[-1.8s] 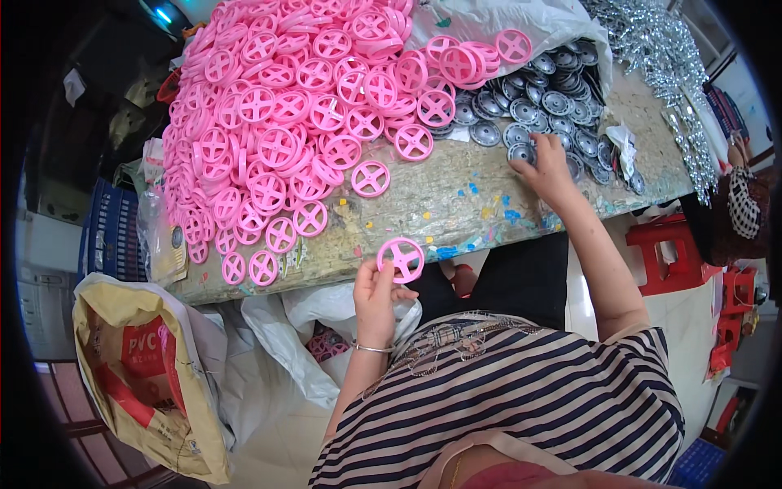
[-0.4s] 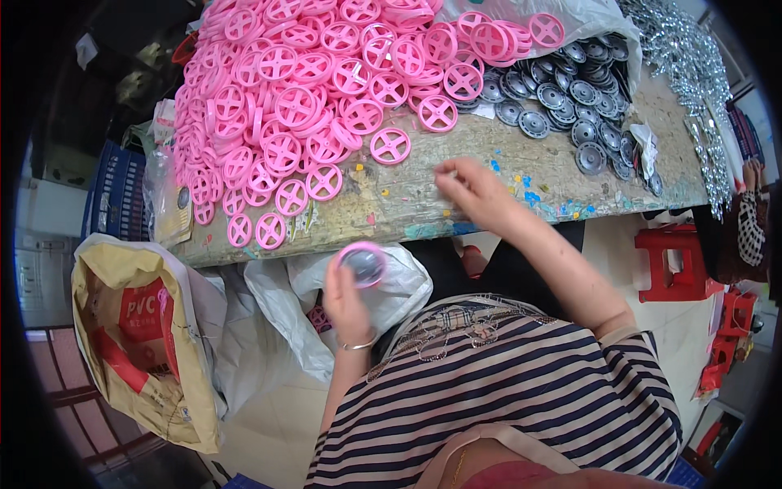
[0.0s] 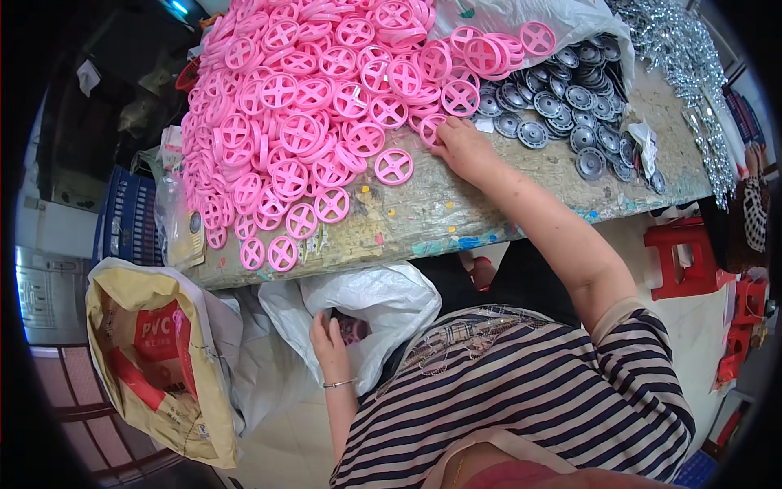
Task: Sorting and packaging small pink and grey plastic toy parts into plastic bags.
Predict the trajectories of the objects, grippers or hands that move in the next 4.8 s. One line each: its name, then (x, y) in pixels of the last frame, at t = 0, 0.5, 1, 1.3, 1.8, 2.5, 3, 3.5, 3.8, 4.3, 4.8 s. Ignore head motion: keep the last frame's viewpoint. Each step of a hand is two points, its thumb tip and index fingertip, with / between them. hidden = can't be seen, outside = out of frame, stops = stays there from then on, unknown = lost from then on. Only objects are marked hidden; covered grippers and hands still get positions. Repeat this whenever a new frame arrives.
pink spoked wheel: (435, 130) (431, 245) (426, 236) (428, 235) (430, 246) hidden hidden hidden hidden hidden hidden
grey hubcap disc: (533, 134) (533, 134) (525, 128) (430, 237) (429, 250) hidden hidden hidden hidden hidden hidden
pink spoked wheel: (393, 166) (393, 166) (393, 166) (393, 166) (393, 166) (388, 168) (424, 256) (420, 260) (422, 242) (432, 242) (421, 245)
grey hubcap disc: (489, 104) (489, 104) (489, 104) (489, 104) (489, 104) (489, 104) (489, 104) (490, 119) (470, 156) (429, 243) (413, 251)
left hand: (330, 322)/(320, 312) (426, 243)/(426, 229) (417, 242)/(423, 226) (429, 245)/(426, 221) (421, 251)/(425, 232) (327, 317)/(320, 310) (407, 251)/(407, 236) (412, 256)/(418, 246) (415, 249)/(415, 233) (427, 252)/(424, 228) (406, 254)/(412, 235)
right hand: (435, 148)/(444, 137) (481, 182)/(483, 171) (519, 122)/(516, 117) (439, 225)/(439, 212) (436, 239)/(434, 237) (394, 184)/(397, 165) (429, 223)/(425, 215) (490, 131)/(492, 101) (470, 159)/(464, 150) (435, 243)/(430, 222) (428, 249)/(426, 241)

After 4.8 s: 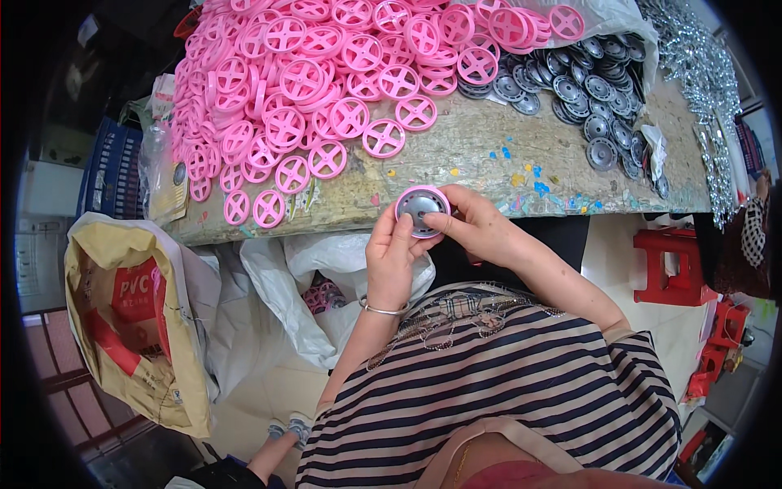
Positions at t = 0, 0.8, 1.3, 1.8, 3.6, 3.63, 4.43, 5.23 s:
pink spoked wheel: (423, 210) (315, 289) hidden hidden hidden hidden hidden hidden
grey hubcap disc: (423, 213) (317, 289) hidden hidden hidden hidden hidden hidden
pink spoked wheel: (384, 138) (381, 138) (399, 224) (431, 217) hidden hidden hidden hidden
pink spoked wheel: (415, 112) (415, 112) (415, 112) (415, 112) (423, 109) (418, 114) (427, 222) (438, 211)
grey hubcap disc: (525, 103) (525, 103) (525, 103) (525, 103) (525, 103) (525, 103) (525, 98) (440, 213)
left hand: (405, 218)/(413, 199) (321, 297)/(305, 279) (389, 224)/(379, 200) (419, 225)/(425, 205) (314, 265)/(303, 249) (321, 258)/(307, 239) (415, 218)/(424, 204) (433, 226)/(426, 195)
right hand: (431, 215)/(429, 207) (391, 163)/(389, 148) (417, 211)/(416, 211) (507, 93)/(510, 75) (425, 123)/(432, 118) (424, 123)/(433, 122) (511, 107)/(539, 91) (448, 210)/(438, 181)

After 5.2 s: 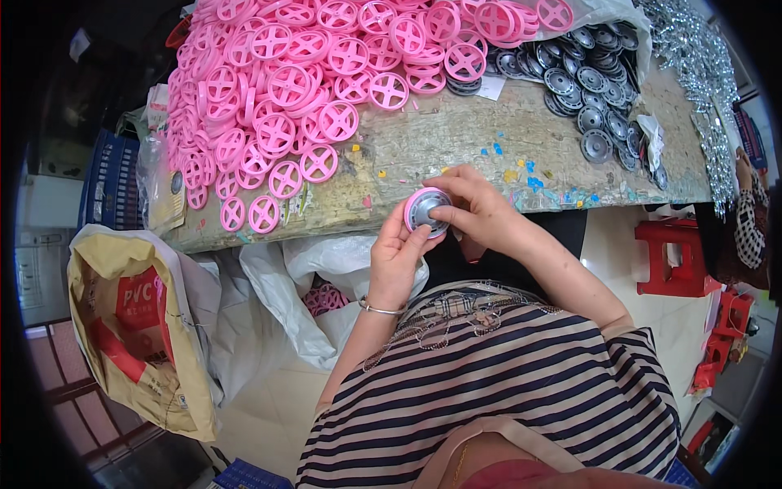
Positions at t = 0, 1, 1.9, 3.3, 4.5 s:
pink spoked wheel: (464, 62) (465, 66) (411, 214) (407, 225) (411, 198)
grey hubcap disc: hidden hidden hidden (484, 129) (425, 158)
left hand: (424, 227)/(416, 196) (313, 282)/(314, 274) (400, 224)/(404, 214) (408, 233)/(399, 217) (391, 201)/(401, 193)
right hand: (439, 211)/(427, 182) (464, 74)/(479, 53) (571, 72)/(600, 50) (507, 146)/(519, 106) (441, 150)/(432, 136)

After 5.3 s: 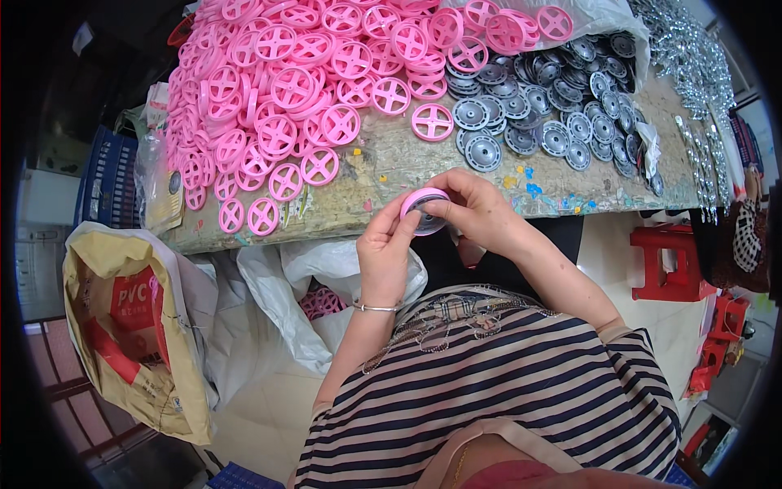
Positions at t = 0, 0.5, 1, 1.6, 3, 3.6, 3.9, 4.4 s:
pink spoked wheel: (424, 209) (347, 267) hidden hidden hidden hidden hidden hidden
grey hubcap disc: (428, 215) (348, 271) hidden hidden hidden hidden hidden hidden
pink spoked wheel: (431, 122) (431, 122) (414, 144) (412, 202) (321, 293) hidden hidden hidden
grey hubcap disc: (470, 115) (470, 115) (470, 115) (466, 115) (320, 295) hidden hidden hidden
pink spoked wheel: (390, 95) (390, 95) (390, 95) (390, 95) (390, 95) (378, 179) (418, 204) (417, 209)
left hand: (416, 217)/(408, 193) (331, 264)/(330, 251) (327, 260)/(324, 245) (396, 205)/(404, 189) (307, 290)/(310, 279) (357, 232)/(363, 213) (398, 209)/(409, 196) (400, 215)/(407, 201)
right hand: (428, 207)/(426, 195) (433, 172)/(431, 164) (420, 166)/(423, 156) (462, 121)/(469, 106) (416, 164)/(415, 162) (394, 188)/(396, 176) (440, 198)/(442, 179) (476, 167)/(486, 147)

